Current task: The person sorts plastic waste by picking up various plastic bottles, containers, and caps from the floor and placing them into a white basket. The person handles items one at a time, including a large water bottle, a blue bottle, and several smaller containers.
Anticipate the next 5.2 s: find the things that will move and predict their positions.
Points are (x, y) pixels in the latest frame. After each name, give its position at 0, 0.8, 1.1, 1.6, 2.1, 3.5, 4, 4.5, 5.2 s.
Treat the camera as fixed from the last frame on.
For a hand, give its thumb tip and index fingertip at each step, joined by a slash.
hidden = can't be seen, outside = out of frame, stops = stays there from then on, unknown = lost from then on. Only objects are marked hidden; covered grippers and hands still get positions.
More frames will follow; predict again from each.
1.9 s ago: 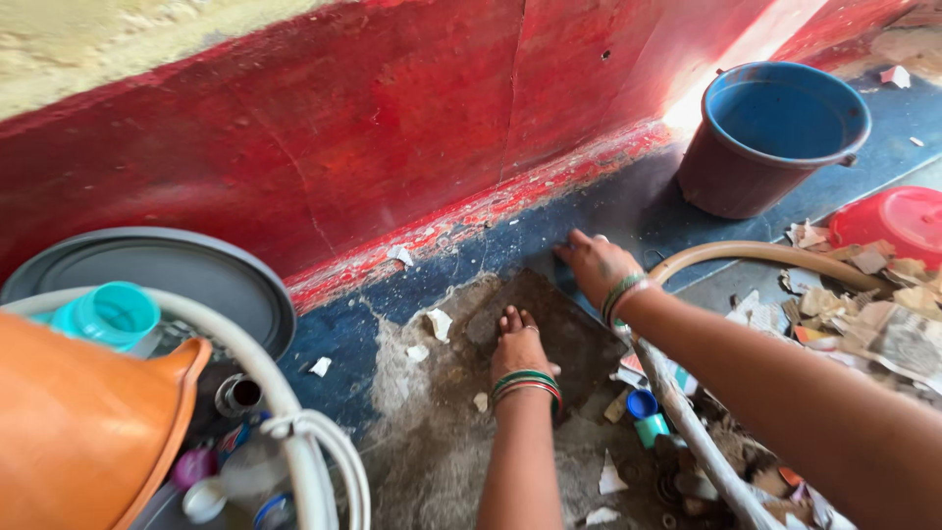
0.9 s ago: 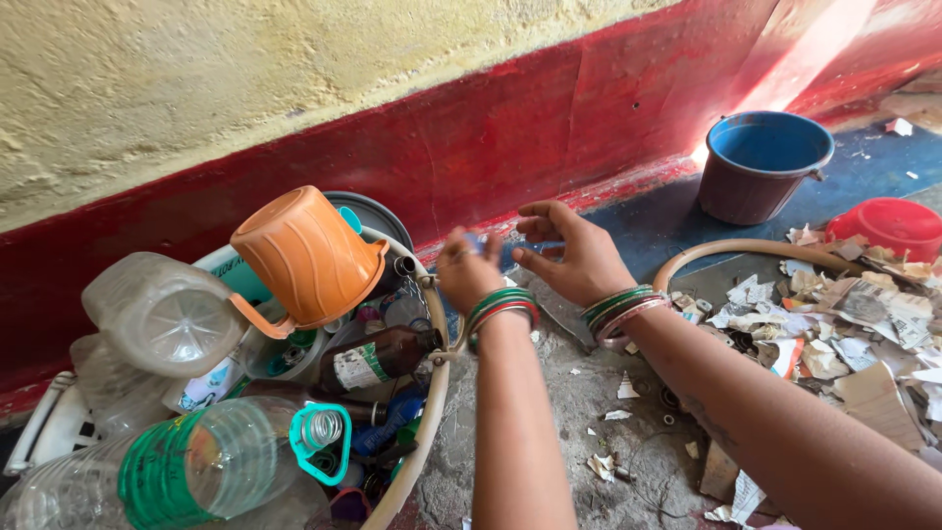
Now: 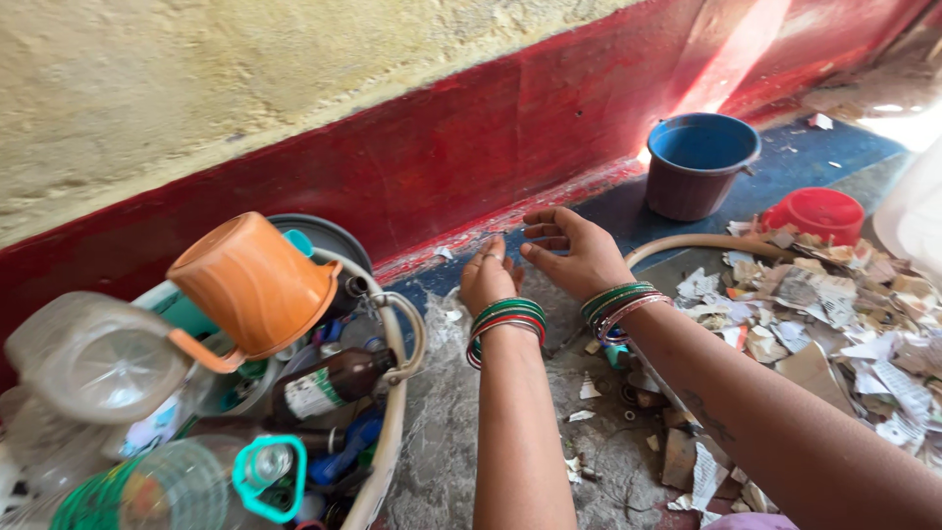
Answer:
red plastic pot: (812, 216) (812, 216) (804, 208) (797, 208) (804, 192) (457, 200) (174, 401) (239, 346) (239, 346)
left hand: (495, 238)/(498, 238) (663, 222)/(653, 231) (670, 229)/(661, 234) (657, 244)/(655, 249) (639, 234)/(638, 238) (463, 242)/(467, 250) (196, 458)/(219, 425) (314, 326)/(349, 316) (572, 308)/(578, 314)
right hand: (526, 251)/(531, 222) (731, 209)/(755, 195) (774, 221)/(843, 198) (771, 219)/(843, 182) (794, 182)/(867, 196) (599, 211)/(557, 229) (537, 253)/(515, 267) (537, 264)/(523, 275) (641, 293)/(637, 287)

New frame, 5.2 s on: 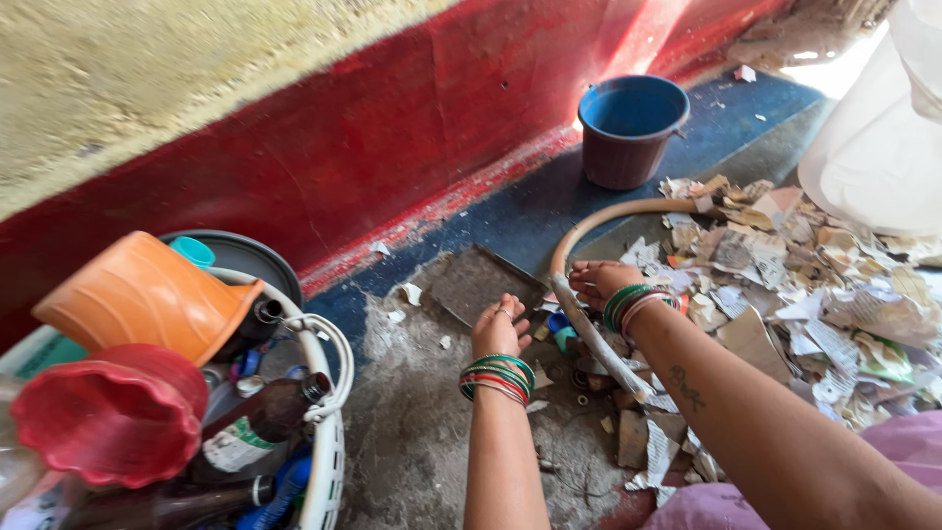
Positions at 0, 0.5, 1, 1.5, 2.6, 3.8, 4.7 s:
curved beige hose: (561, 253) (559, 247) (557, 130) (495, 94) outside outside outside
left hand: (507, 295)/(516, 299) (520, 290)/(526, 298) (510, 270)/(514, 274) (453, 243)/(423, 241) (505, 208)/(471, 231) (52, 396)/(80, 449) (415, 268)/(410, 271)
right hand: (577, 270)/(572, 263) (562, 306)/(571, 286) (591, 162)/(617, 149) (612, 123)/(594, 118) (527, 121)/(495, 96) (393, 270)/(370, 271) (502, 214)/(488, 221)

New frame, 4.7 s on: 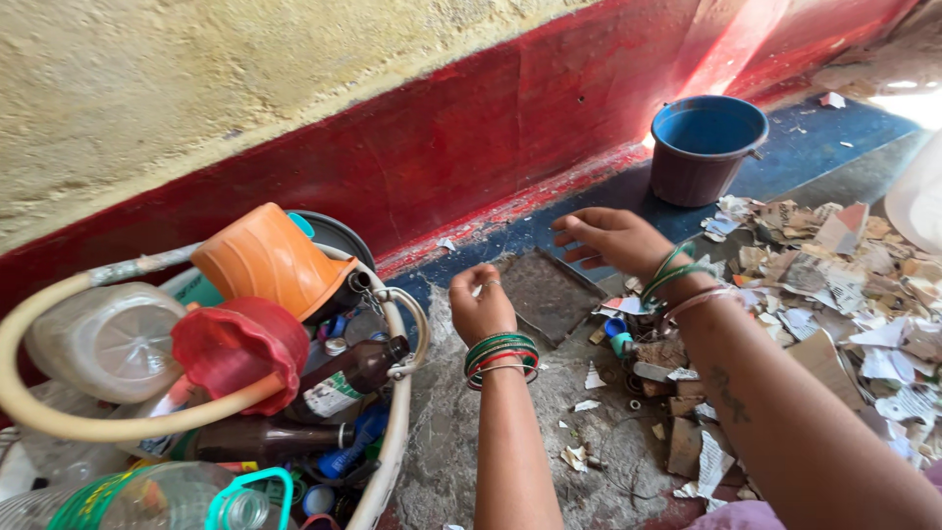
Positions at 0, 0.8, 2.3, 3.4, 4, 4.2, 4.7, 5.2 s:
teal bottle cap: (623, 344) hidden (384, 285) (301, 338) stops
dark blue bottle cap: (615, 328) (615, 328) (615, 328) (615, 328) (615, 328) (606, 339) (585, 363) (464, 304)
left hand: (488, 263)/(483, 265) (588, 352)/(579, 356) (362, 283)/(378, 271) (562, 311)/(566, 327) (555, 367)/(555, 365) (551, 359)/(549, 361) (544, 354)/(545, 355) (445, 284)/(455, 287)
right hand: (573, 220)/(558, 227) (607, 361)/(619, 338) (488, 297)/(479, 249) (604, 296)/(597, 282) (604, 358)/(601, 336) (599, 369)/(592, 359) (589, 381)/(587, 351) (511, 310)/(492, 272)

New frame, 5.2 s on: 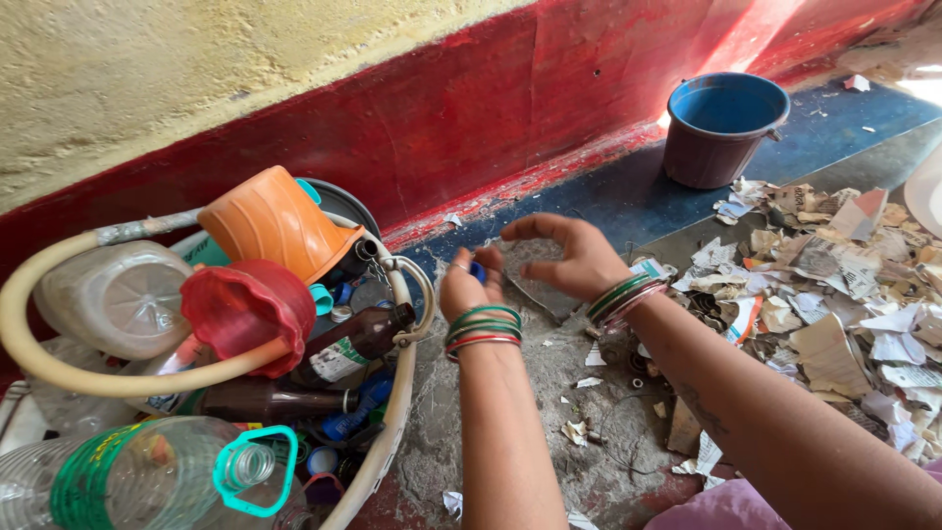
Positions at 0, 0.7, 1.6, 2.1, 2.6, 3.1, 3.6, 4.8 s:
maroon bucket with blue inside: (721, 128) (721, 128) (721, 128) (721, 128) (721, 128) (719, 122) (741, 128) (684, 212)
dark blue bottle cap: (477, 271) (323, 321) stops
left hand: (460, 250)/(469, 254) (464, 221)/(486, 222) (559, 281)/(567, 285) (590, 268)/(591, 274) (615, 222)/(598, 220) (616, 213)/(603, 215) (604, 214)/(598, 218) (636, 308)/(631, 311)
right hand: (527, 273)/(509, 234) (640, 266)/(622, 247) (669, 326)/(691, 311) (688, 258)/(698, 263) (702, 186)/(720, 144) (718, 175)/(695, 171) (718, 188)/(718, 153) (676, 241)/(671, 202)

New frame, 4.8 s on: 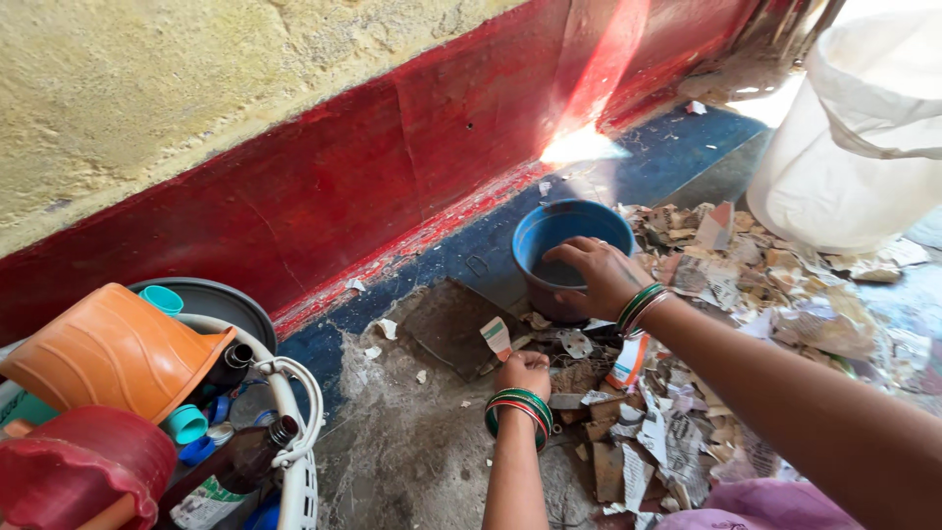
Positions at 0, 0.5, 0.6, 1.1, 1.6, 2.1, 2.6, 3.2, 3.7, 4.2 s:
rusty brown flat plate: (577, 378) hidden hidden hidden (558, 352) (573, 326) (586, 310) (554, 263) (555, 268) (567, 266)
left hand: (546, 358)/(542, 361) (547, 384)/(539, 390) (542, 383)/(536, 385) (560, 387)/(544, 374) (565, 369)/(557, 357) (562, 333)/(554, 323) (581, 287)/(576, 280) (546, 293)/(542, 282) (550, 293)/(544, 282) (545, 276)/(544, 263)
right hand: (564, 297)/(552, 260) (586, 409)/(576, 404) (573, 394)/(573, 387) (570, 390)/(554, 365) (586, 356)/(572, 340) (593, 319)/(590, 308) (590, 309)/(605, 297) (568, 263)/(572, 255) (572, 259)/(566, 257) (585, 246)/(582, 236)

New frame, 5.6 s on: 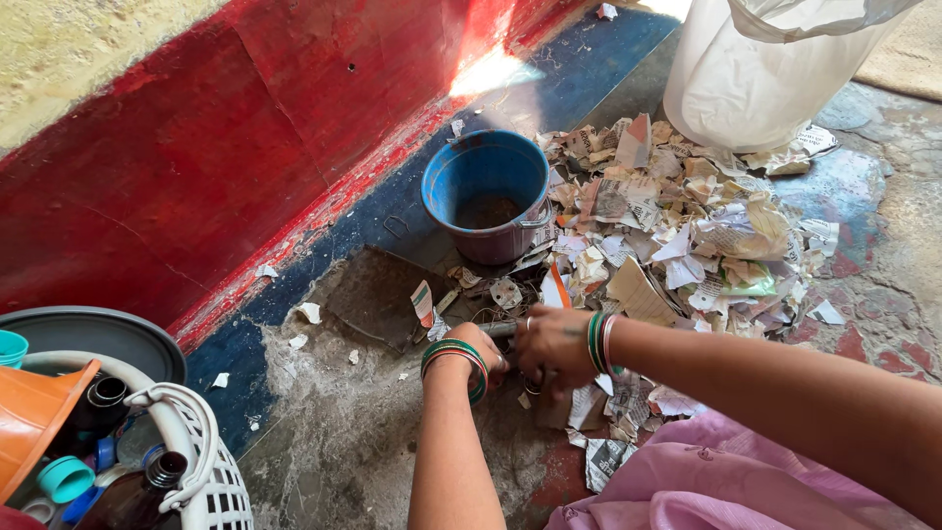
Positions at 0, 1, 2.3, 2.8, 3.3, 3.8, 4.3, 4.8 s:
dark rusty square plate: (548, 405) (524, 302) (486, 212) stops
left hand: (504, 368)/(497, 365) (502, 289)/(497, 285) (482, 242)/(481, 230) (485, 237)/(472, 217) (481, 305)/(476, 317) (507, 330)/(502, 345) (505, 331)/(513, 355) (499, 320)/(508, 343)
right hand: (561, 400)/(538, 380) (525, 272)/(531, 267) (500, 199)/(494, 196) (491, 211)/(492, 209) (536, 356)/(520, 350) (564, 393)/(553, 386) (585, 383)/(543, 370) (581, 391)/(562, 370)

